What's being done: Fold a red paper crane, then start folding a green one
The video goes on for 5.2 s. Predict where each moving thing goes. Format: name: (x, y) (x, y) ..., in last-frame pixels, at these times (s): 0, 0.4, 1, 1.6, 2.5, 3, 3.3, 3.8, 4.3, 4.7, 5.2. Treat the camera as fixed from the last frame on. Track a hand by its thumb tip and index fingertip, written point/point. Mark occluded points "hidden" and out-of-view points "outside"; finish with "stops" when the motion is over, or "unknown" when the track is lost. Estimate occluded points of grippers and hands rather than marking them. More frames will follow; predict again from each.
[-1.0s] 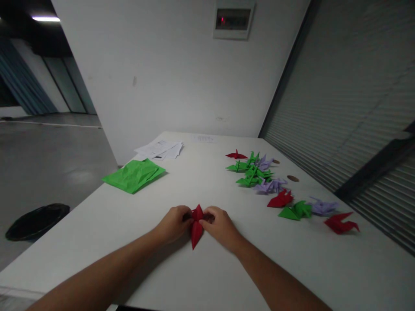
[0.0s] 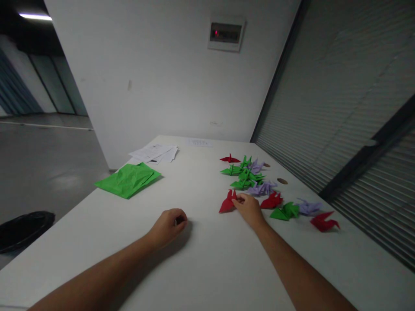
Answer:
red paper crane: (228, 203) (249, 200) (254, 197) stops
green square paper sheet: (127, 180) (127, 180) (127, 180) (127, 180) (127, 180) (127, 180) (131, 179) (138, 177) (140, 165) (170, 164) (199, 201)
left hand: (184, 223)/(186, 224) (184, 224)/(187, 226) (184, 223)/(187, 225) (183, 224)/(186, 226) (142, 188)/(145, 190) (110, 184)/(103, 184) unknown
right hand: (234, 200)/(234, 202) (254, 199)/(255, 202) (259, 197)/(260, 202) (254, 205)/(254, 210) (213, 217)/(213, 224) (214, 217)/(214, 224) (213, 218)/(213, 224) (213, 219)/(213, 224) (212, 219)/(212, 224) (208, 218)/(209, 212) (218, 204)/(215, 198)

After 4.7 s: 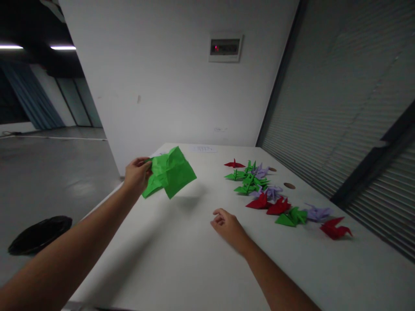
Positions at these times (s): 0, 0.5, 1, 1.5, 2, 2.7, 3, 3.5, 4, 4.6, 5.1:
green square paper sheet: (173, 171) (200, 205) (201, 224) (199, 222) (199, 222) (201, 223) (202, 223) (202, 223) (202, 224) (201, 224) (201, 228)
left hand: (153, 162)/(148, 160) (174, 194)/(169, 194) (182, 220)/(186, 215) (191, 233)/(195, 213) (189, 234)/(190, 209) (185, 232)/(188, 207) (184, 221)/(186, 205) (185, 221)/(188, 209) (185, 222)/(189, 212) (187, 224)/(192, 217) (184, 222)/(193, 222)
right hand: (211, 223)/(212, 217) (219, 208)/(217, 203) (214, 219)/(216, 210) (205, 231)/(205, 210) (207, 236)/(211, 212) (213, 232)/(216, 212) (219, 223)/(220, 209) (222, 221)/(222, 215) (220, 226)/(219, 212) (220, 226)/(219, 213) (220, 222)/(217, 215)

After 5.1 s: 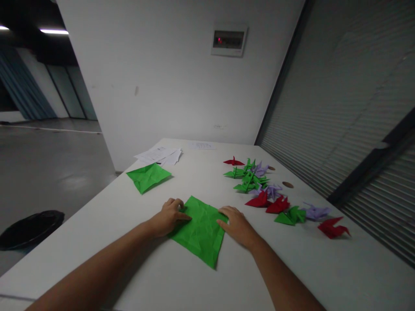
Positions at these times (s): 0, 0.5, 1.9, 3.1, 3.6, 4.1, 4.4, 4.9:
green square paper sheet: (200, 226) (200, 223) (201, 219) (204, 219) (202, 219) (196, 217) stops
left hand: (183, 219)/(192, 219) (187, 231)/(192, 214) (192, 237)/(197, 224) (192, 239)/(201, 227) (192, 239)/(203, 227) (193, 241)/(202, 222) (193, 244)/(200, 228) (173, 213)/(182, 215)
right hand: (219, 220)/(217, 212) (219, 220)/(217, 214) (214, 226)/(214, 212) (218, 211)/(215, 203) (210, 221)/(205, 203) (206, 228)/(194, 214) (207, 231)/(193, 217) (206, 234)/(194, 223)

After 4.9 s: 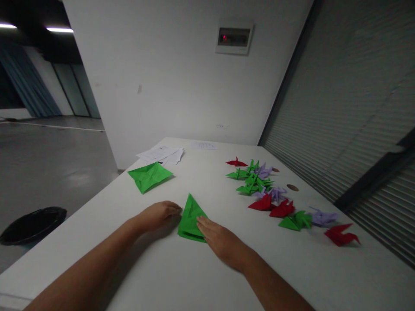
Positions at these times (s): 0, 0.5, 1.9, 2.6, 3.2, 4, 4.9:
green square paper sheet: (195, 222) (194, 226) (190, 219) (205, 226) (207, 222) (209, 224) (206, 228)
left hand: (175, 214)/(183, 217) (191, 227)/(199, 215) (183, 219)/(181, 202) (187, 239)/(197, 233) (188, 244)/(201, 240) (177, 233)/(188, 235) (192, 247)/(202, 226)
right hand: (207, 237)/(195, 225) (203, 247)/(192, 229) (209, 245)/(210, 218) (215, 221)/(221, 206) (199, 242)/(200, 217) (215, 222)/(219, 207) (213, 224)/(216, 208)

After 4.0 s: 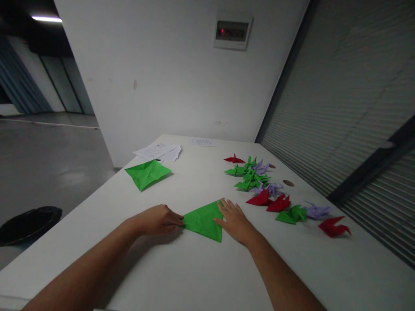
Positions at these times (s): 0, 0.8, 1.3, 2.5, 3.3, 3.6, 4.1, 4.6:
green square paper sheet: (207, 220) (205, 224) (205, 221) (193, 218) (196, 221) stops
left hand: (176, 230)/(187, 231) (192, 242)/(201, 222) (193, 230)/(197, 226) (178, 211)/(185, 197) (189, 232)/(196, 213) (189, 231)/(193, 210) (182, 226)/(186, 205) (176, 213)/(180, 203)
right hand: (214, 218)/(217, 203) (212, 220)/(214, 204) (215, 213)/(217, 201) (206, 230)/(202, 226) (199, 235)/(197, 213) (202, 237)/(199, 214) (210, 234)/(208, 210) (218, 217)/(216, 209)

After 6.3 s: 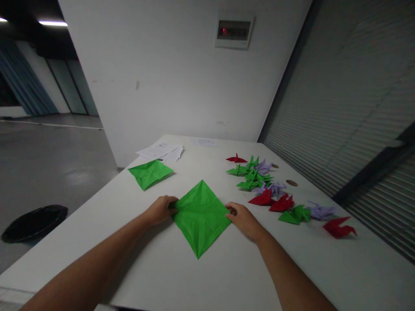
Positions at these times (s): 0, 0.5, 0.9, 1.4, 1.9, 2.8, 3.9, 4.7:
green square paper sheet: (200, 217) (201, 224) (201, 228) (200, 229) (200, 228) (202, 226) (203, 223) (208, 221)
left hand: (175, 211)/(180, 207) (171, 210)/(176, 212) (170, 209)/(176, 213) (170, 209)/(176, 215) (177, 210)/(186, 212) (193, 236)/(207, 225) (188, 234)/(196, 213) (180, 225)/(186, 207)
right hand: (226, 216)/(224, 214) (230, 218)/(220, 217) (227, 220)/(223, 223) (226, 221)/(230, 224) (229, 222)/(225, 226) (201, 234)/(196, 214) (208, 231)/(212, 208) (217, 221)/(225, 206)

